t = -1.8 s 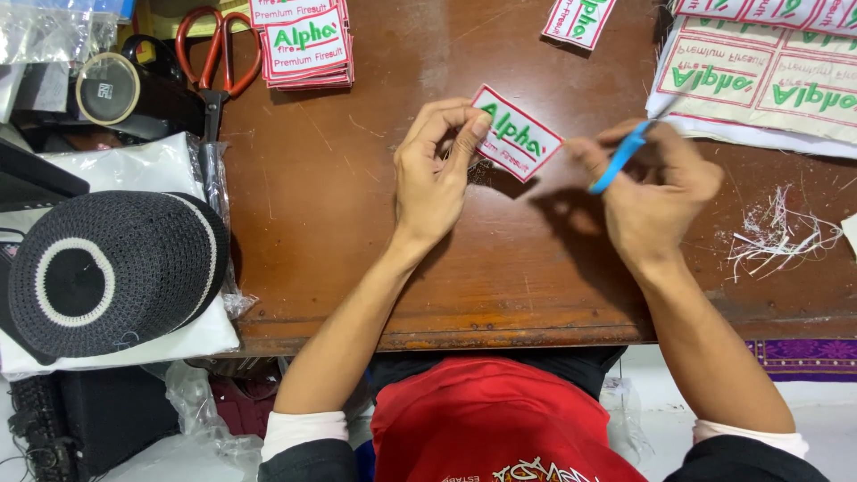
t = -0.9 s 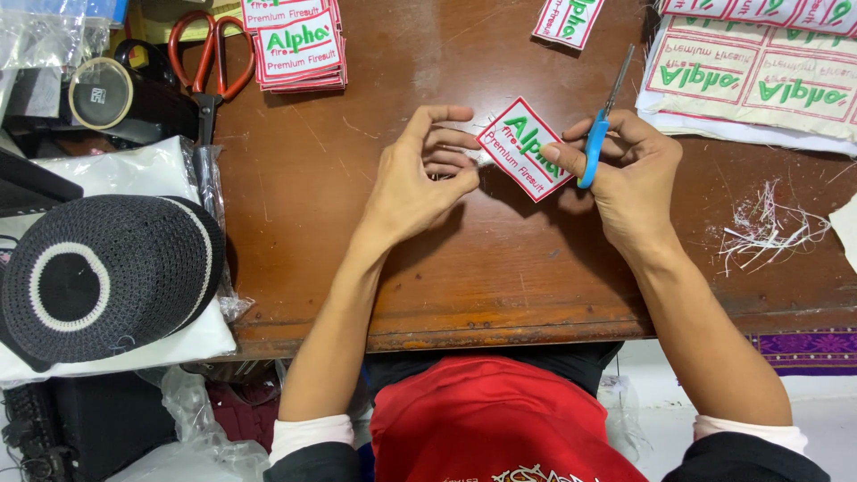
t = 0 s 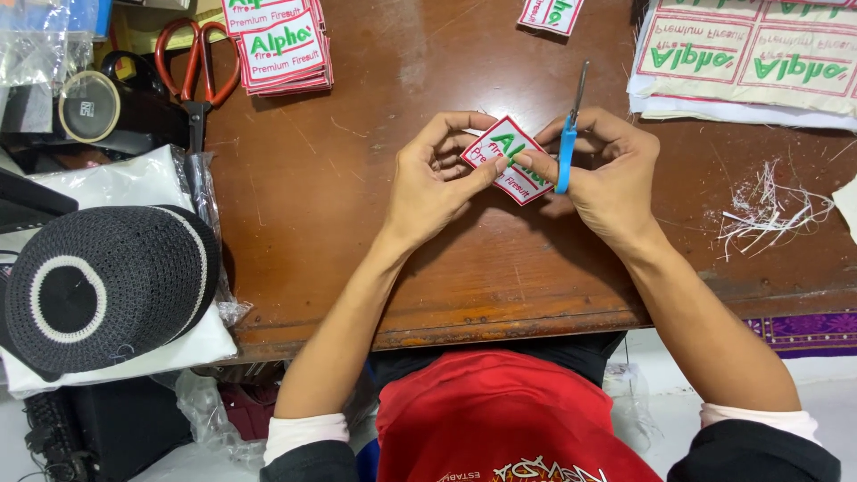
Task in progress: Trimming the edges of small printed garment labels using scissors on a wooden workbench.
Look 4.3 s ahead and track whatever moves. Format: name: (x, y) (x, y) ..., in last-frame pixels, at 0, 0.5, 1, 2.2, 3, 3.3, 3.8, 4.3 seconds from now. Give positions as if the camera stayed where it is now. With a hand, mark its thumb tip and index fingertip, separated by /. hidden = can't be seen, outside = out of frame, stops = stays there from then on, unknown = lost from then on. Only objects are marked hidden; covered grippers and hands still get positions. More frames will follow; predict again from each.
white Alpha label with red border: (514, 159) (517, 156) (473, 124) (494, 154) (497, 162) (489, 158) (476, 141) (484, 127)
small blue-handled scissors: (570, 131) (577, 123) (509, 164) (548, 161) (544, 163) (559, 144) (567, 142) (559, 148)
left hand: (505, 163)/(488, 119) (502, 158)/(488, 117) (470, 132)/(447, 104) (500, 168)/(497, 161) (498, 165)/(495, 157) (490, 158)/(487, 151) (472, 154)/(462, 149) (481, 143)/(470, 122)
right hand: (513, 156)/(540, 137) (526, 142)/(552, 127) (493, 182)/(520, 161) (511, 154)/(530, 146) (518, 152)/(543, 144) (524, 140)/(543, 133) (517, 148)/(541, 129) (509, 178)/(524, 154)

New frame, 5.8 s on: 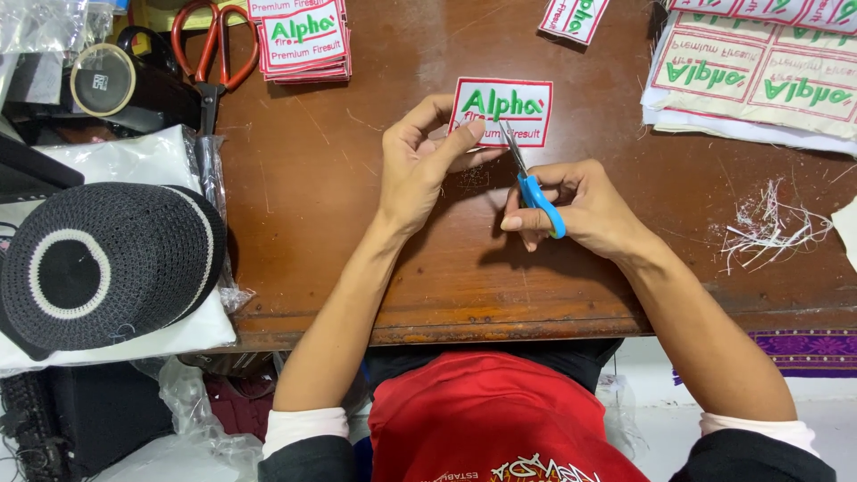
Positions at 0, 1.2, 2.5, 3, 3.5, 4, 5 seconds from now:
white Alpha label with red border: (502, 112) (510, 100) (517, 100) (515, 99) (512, 90) (515, 89) (505, 88)
right hand: (502, 227)/(508, 217) (506, 232)/(510, 222) (502, 226)/(508, 217) (500, 223)/(507, 215) (498, 224)/(501, 206) (511, 224)/(512, 212) (499, 191)/(526, 181)

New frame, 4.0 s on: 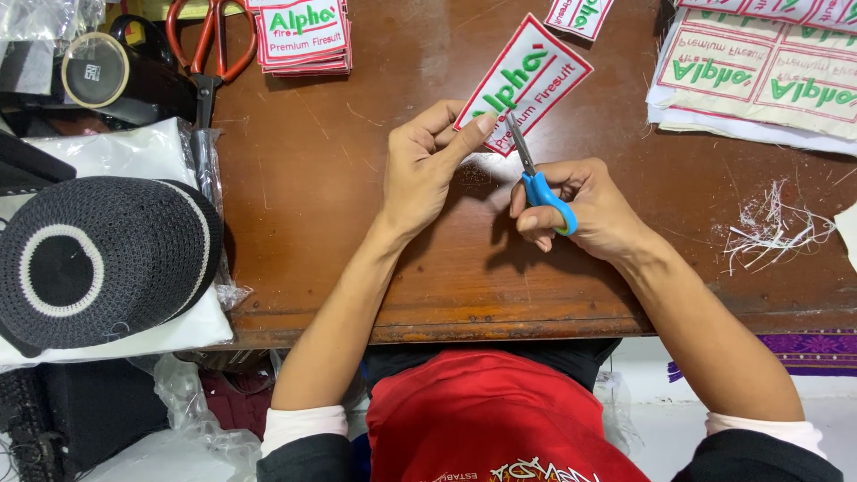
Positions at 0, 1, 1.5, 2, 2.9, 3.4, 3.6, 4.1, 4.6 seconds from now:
white Alpha label with red border: (521, 87) (511, 85) (531, 109) (545, 118) (540, 118) (534, 126) (531, 128) (523, 150) (519, 145)
small blue-handled scissors: (533, 177) (533, 164) (605, 124) (597, 139) (588, 141) (582, 144) (576, 146) (577, 145) (598, 134)
left hand: (495, 119)/(500, 112) (488, 120)/(483, 100) (529, 147)/(520, 113) (532, 154)/(538, 137) (530, 150)/(533, 138) (525, 155)/(528, 154) (521, 152)/(522, 151) (530, 169)/(520, 157) (519, 157)/(518, 148)
right hand: (514, 224)/(515, 212) (502, 191)/(530, 180) (546, 143)/(572, 122) (550, 142)/(576, 131) (549, 142)/(576, 134) (549, 148)/(568, 135) (540, 151)/(561, 137) (544, 159)/(560, 139) (550, 147)/(575, 128)

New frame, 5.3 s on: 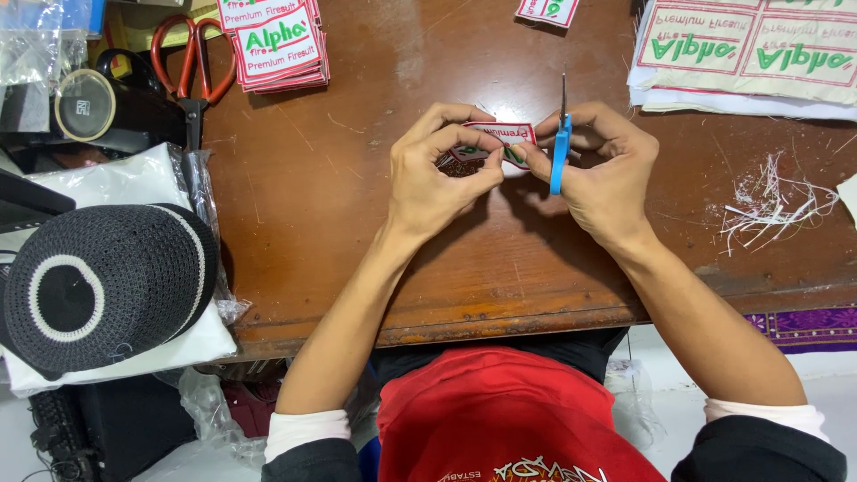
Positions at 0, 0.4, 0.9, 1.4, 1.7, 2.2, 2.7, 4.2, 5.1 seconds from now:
white Alpha label with red border: (490, 143) (490, 142) (464, 126) (464, 127) (465, 127) (464, 127) (457, 124) (464, 124) (511, 106)
small blue-handled scissors: (562, 134) (563, 132) (523, 181) (517, 174) (517, 174) (515, 173) (515, 177) (520, 171) (601, 101)
left hand: (501, 154)/(496, 146) (495, 148)/(495, 144) (464, 132)/(464, 129) (465, 133)/(460, 131) (467, 132)/(462, 133) (463, 131)/(461, 134) (462, 131)/(458, 129) (468, 132)/(463, 132) (467, 151)/(462, 157)
right hand: (514, 144)/(543, 127) (515, 138)/(544, 122) (505, 232)/(518, 225) (496, 218)/(504, 217) (495, 218)/(507, 218) (491, 215)/(513, 218) (493, 224)/(503, 216) (500, 215)/(505, 213) (543, 112)/(572, 106)

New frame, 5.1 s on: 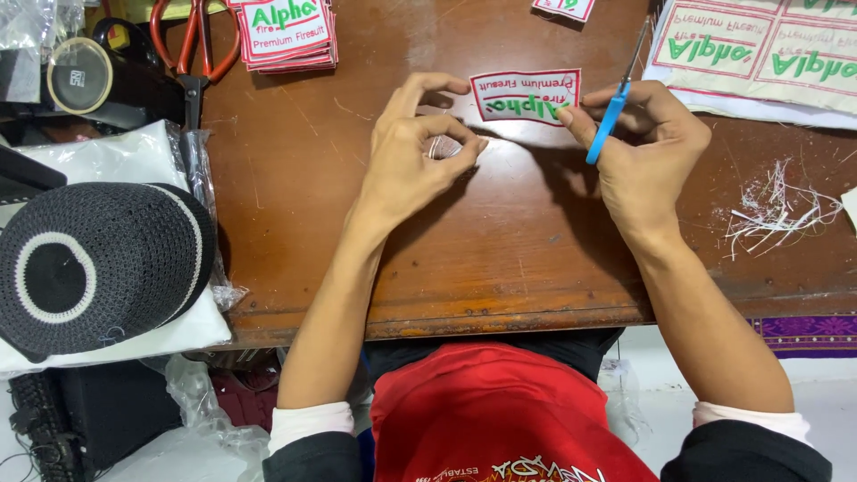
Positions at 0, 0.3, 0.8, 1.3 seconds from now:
white Alpha label with red border: (528, 98) (522, 98) (502, 108) (498, 111)
small blue-handled scissors: (620, 98) (620, 104) (570, 150) (560, 154)
left hand: (480, 142)/(475, 148) (488, 131)/(481, 131) (508, 132)/(504, 122) (502, 134)/(503, 129)
right hand: (560, 106)/(591, 101) (557, 110)/(590, 105) (526, 136)/(554, 133) (527, 143)/(552, 135)

